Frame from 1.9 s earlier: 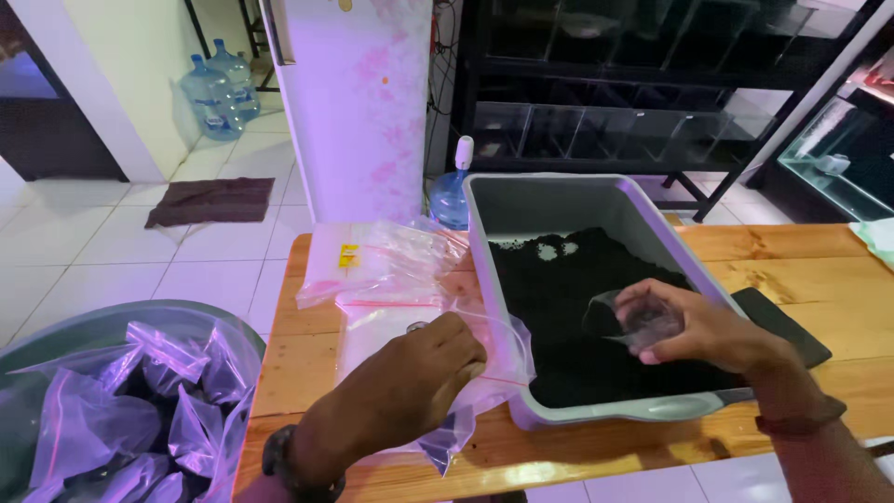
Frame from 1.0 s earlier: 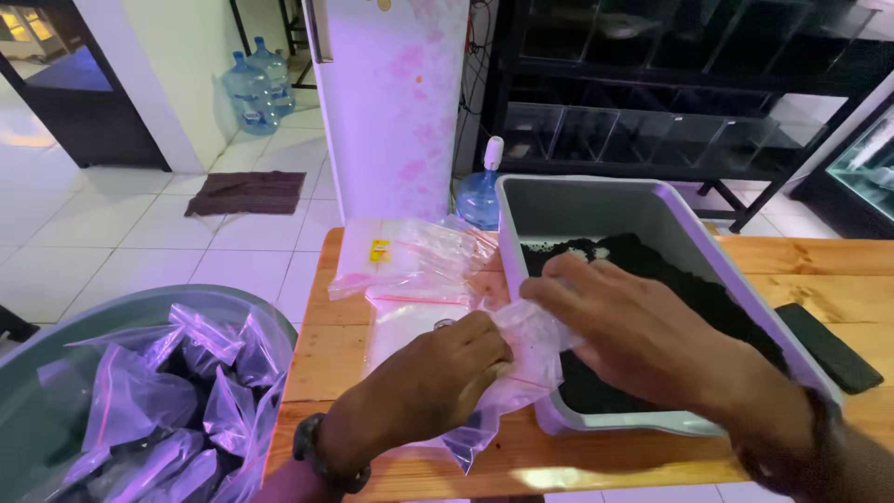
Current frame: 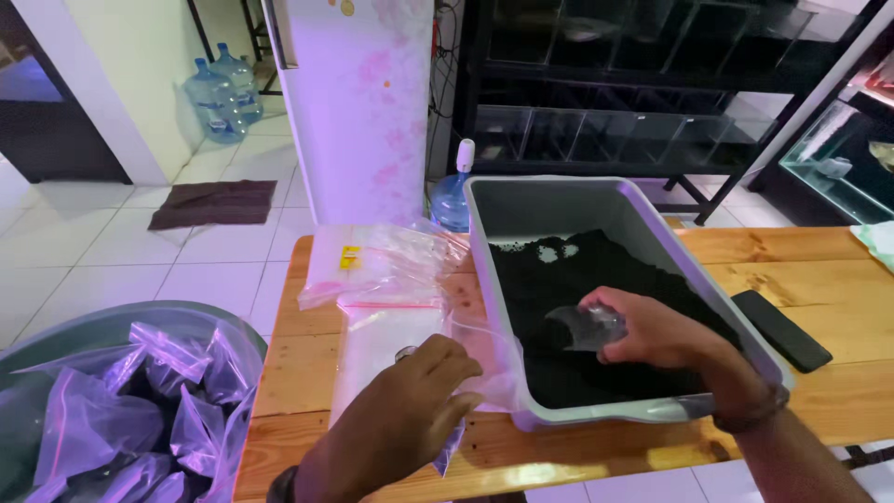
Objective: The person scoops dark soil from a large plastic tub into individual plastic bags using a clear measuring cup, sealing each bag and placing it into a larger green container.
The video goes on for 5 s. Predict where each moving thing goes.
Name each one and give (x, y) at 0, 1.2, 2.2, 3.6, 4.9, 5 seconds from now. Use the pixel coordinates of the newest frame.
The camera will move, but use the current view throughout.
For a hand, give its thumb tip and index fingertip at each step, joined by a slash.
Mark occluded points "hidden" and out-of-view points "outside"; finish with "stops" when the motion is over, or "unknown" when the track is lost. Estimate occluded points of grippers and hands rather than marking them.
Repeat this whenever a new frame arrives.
clear plastic scoop cup: (585, 328) (539, 326) (595, 326) (569, 328) (517, 321) (497, 331)
left hand: (476, 400)/(481, 377) (449, 374)/(460, 378) (461, 383)/(466, 389) (450, 391)/(462, 398) (456, 393)/(466, 389) (451, 392)/(464, 384)
right hand: (605, 361)/(583, 314) (549, 362)/(520, 295) (607, 369)/(581, 320) (573, 343)/(574, 333) (542, 353)/(490, 300) (532, 336)/(474, 315)

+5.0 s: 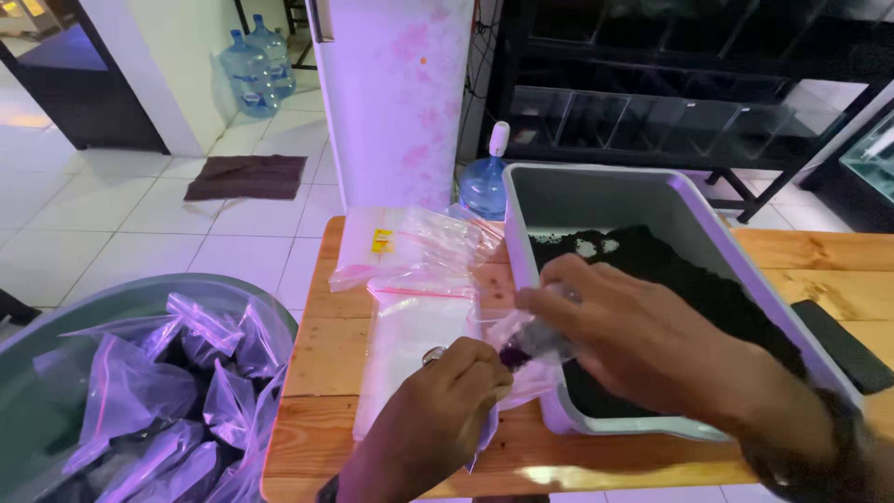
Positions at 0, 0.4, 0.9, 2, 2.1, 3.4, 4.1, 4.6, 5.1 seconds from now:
clear plastic scoop cup: (542, 331) (637, 311) (629, 373) (602, 311) (566, 337) (654, 345) (617, 306) (553, 339) (677, 348)
left hand: (490, 392)/(505, 385) (493, 391)/(502, 386) (491, 394)/(507, 397) (497, 401)/(505, 402) (492, 397)/(510, 393) (496, 397)/(506, 402) (495, 407)/(507, 405) (494, 396)/(506, 395) (495, 401)/(506, 410)
right hand: (579, 339)/(518, 312) (681, 342)/(631, 281) (669, 394)/(615, 367) (620, 362)/(586, 280) (602, 372)/(540, 305) (673, 383)/(644, 333) (630, 357)/(610, 280) (600, 358)/(529, 324) (704, 374)/(676, 337)

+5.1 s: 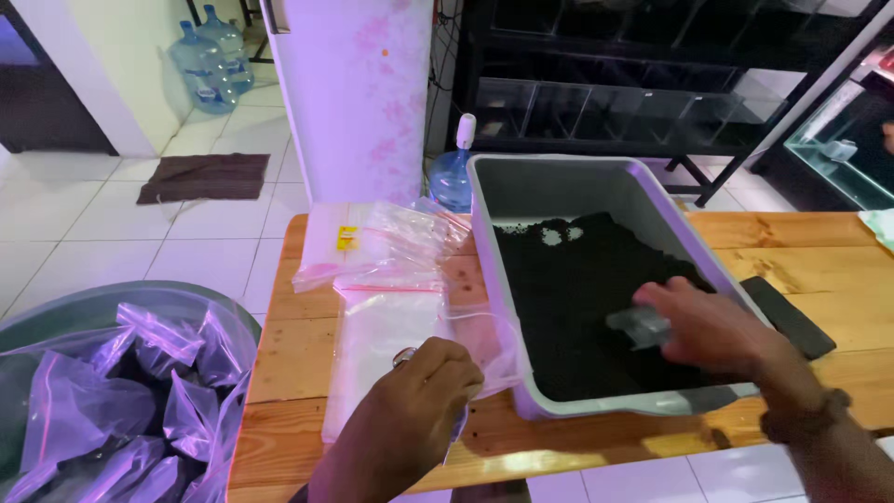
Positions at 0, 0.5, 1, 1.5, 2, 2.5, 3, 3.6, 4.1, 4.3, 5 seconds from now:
clear plastic scoop cup: (638, 327) (627, 322) (644, 298) (533, 328) (598, 301) (587, 322) stops
clear zip bag with dark soil: (483, 366) (484, 367) (483, 366) (480, 368) (477, 369) (460, 385) (453, 389) (379, 390) (387, 370) (394, 366) (391, 378)
left hand: (462, 389)/(474, 397) (466, 396)/(477, 389) (465, 395)/(475, 398) (464, 390)/(470, 394) (462, 389)/(467, 390) (431, 337)/(440, 306) (442, 316)/(446, 319) (355, 341)/(359, 348) (384, 444)/(368, 390) (383, 416)/(370, 371) (370, 388)/(366, 339)
right hand: (663, 350)/(638, 317) (646, 357)/(620, 312) (653, 342)/(634, 284) (550, 368)/(502, 299) (596, 343)/(605, 264) (550, 405)/(570, 351) (526, 387)/(527, 377) (450, 343)/(450, 340) (377, 439)/(402, 360) (397, 415)/(401, 364) (429, 366)/(432, 330)

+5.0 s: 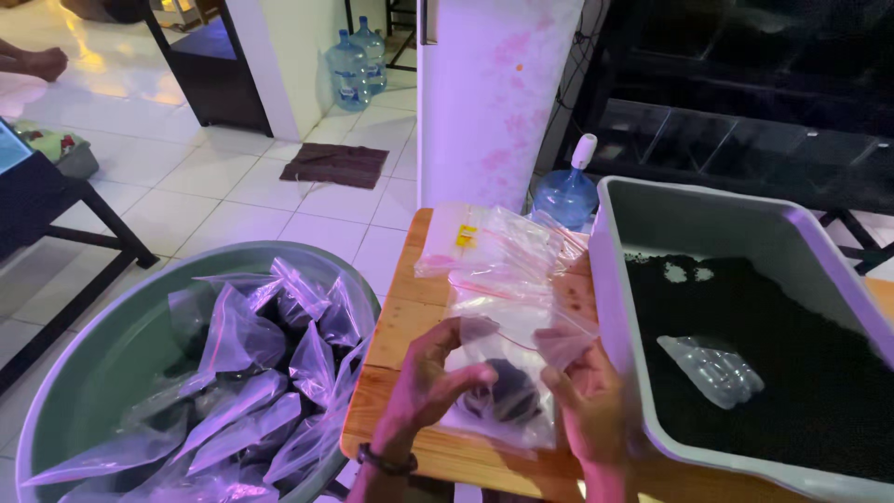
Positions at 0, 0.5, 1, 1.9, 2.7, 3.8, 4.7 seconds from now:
clear zip bag with dark soil: (508, 372) (502, 377) (494, 377) (498, 384) (500, 384) (489, 377) (113, 380)
left hand: (496, 375)/(489, 331) (483, 339)/(488, 341) (486, 347)/(484, 349) (495, 356)/(494, 350) (516, 351)/(513, 345) (460, 339)/(466, 336) (93, 346)/(101, 351)
right hand: (547, 370)/(550, 337) (568, 352)/(559, 353) (526, 361)/(524, 336) (512, 353)/(520, 357) (518, 348)/(520, 348) (562, 350)/(565, 363) (227, 321)/(231, 327)

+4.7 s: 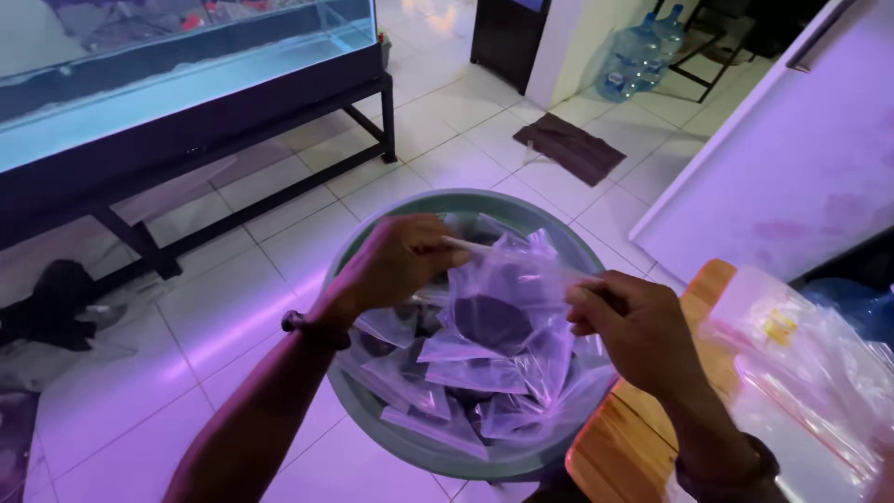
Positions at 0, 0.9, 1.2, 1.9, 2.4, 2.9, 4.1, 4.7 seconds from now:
clear zip bag with dark soil: (500, 307) (379, 304) (378, 284) (405, 311) (416, 311) (407, 296) hidden hidden
left hand: (466, 256)/(464, 261) (341, 285)/(348, 282) (341, 257)/(349, 259) (415, 323)/(420, 298) (403, 307)/(423, 281) (483, 324)/(484, 306) (796, 427)/(782, 430) outside
right hand: (569, 295)/(566, 301) (404, 306)/(402, 314) (399, 283)/(395, 289) (396, 346)/(399, 352) (405, 364)/(415, 351) (483, 349)/(488, 324) outside outside

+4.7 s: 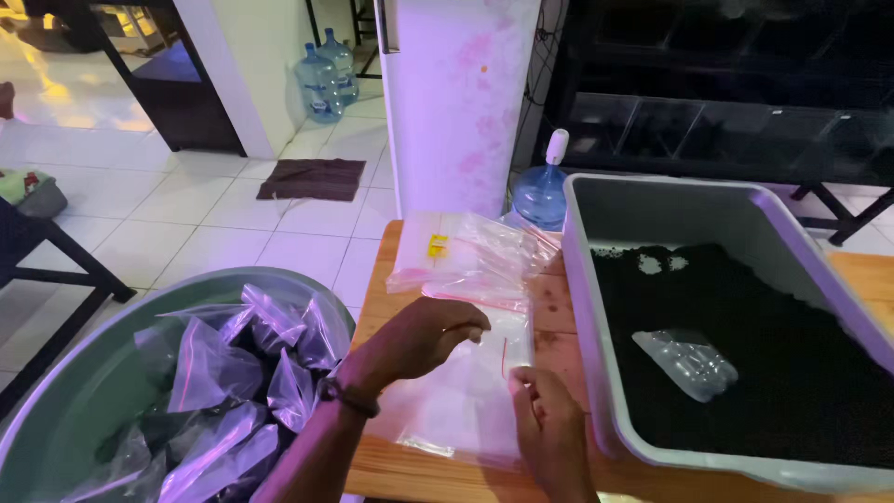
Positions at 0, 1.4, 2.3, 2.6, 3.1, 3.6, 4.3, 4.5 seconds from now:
clear plastic scoop cup: (687, 363) (687, 363) (687, 363) (687, 363) (687, 363) (679, 366) (668, 368) (666, 318)
empty clear zip bag: (464, 391) (480, 383) (476, 378) (485, 394) (484, 356) (552, 378) stops
left hand: (476, 330)/(486, 330) (488, 420)/(501, 428) (492, 406)/(502, 413) (459, 401)/(441, 434) (483, 401)/(511, 389) (539, 390)/(520, 376) (539, 355)/(515, 355) (538, 362)/(515, 362)
right hand: (519, 385)/(511, 378) (490, 416)/(492, 427) (494, 415)/(494, 405) (542, 389)/(539, 383) (539, 378)/(517, 360) (624, 354)/(607, 358) (696, 409)/(684, 367) (694, 350)/(681, 306)

